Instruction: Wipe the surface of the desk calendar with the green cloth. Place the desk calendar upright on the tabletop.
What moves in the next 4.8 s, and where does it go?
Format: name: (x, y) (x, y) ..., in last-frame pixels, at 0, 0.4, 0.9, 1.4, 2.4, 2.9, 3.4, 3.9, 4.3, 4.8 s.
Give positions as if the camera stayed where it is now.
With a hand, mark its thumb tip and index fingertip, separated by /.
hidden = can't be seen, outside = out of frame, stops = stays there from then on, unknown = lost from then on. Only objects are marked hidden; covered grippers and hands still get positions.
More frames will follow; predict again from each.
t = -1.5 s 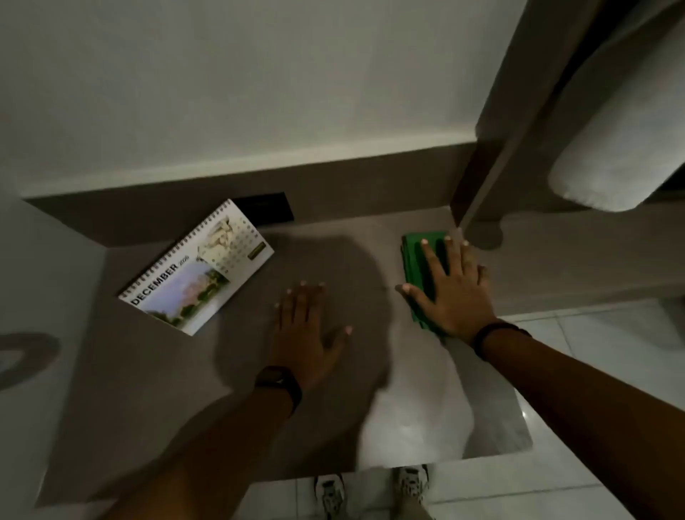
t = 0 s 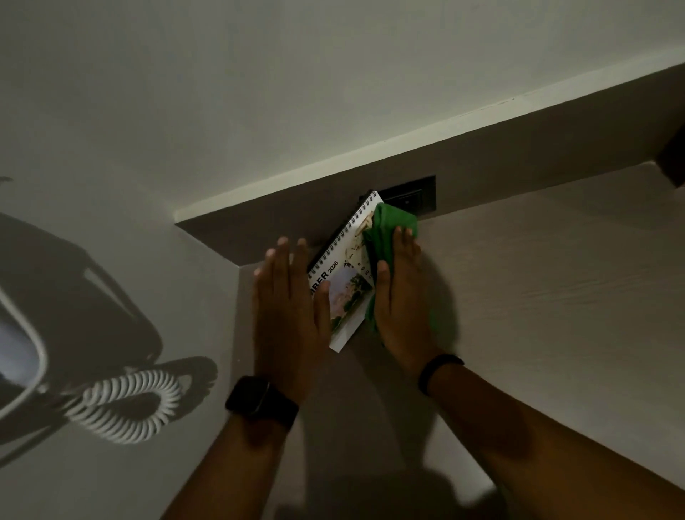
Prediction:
spiral-bound desk calendar: (345, 273) (353, 274) (358, 268) (358, 269) (358, 269) (359, 267) (346, 271) (346, 271) (346, 271) (333, 279)
folded green cloth: (392, 257) (395, 263) (393, 248) (378, 272) (386, 281) (395, 256) (562, 286) (655, 259) (647, 267) (647, 267)
left hand: (324, 283)/(297, 245) (334, 292)/(316, 243) (338, 291)/(316, 240) (338, 293)/(317, 243) (339, 307)/(326, 253) (341, 303)/(329, 251) (487, 319)/(452, 269) (523, 325)/(483, 281) (403, 337)/(338, 351) (321, 340)/(292, 320)
right hand: (383, 264)/(402, 233) (365, 263)/(394, 233) (364, 249)/(388, 215) (345, 282)/(361, 242) (357, 295)/(380, 251) (367, 269)/(385, 226) (583, 277)/(589, 226) (591, 269)/(611, 229) (447, 268)/(437, 241) (408, 283)/(388, 251)

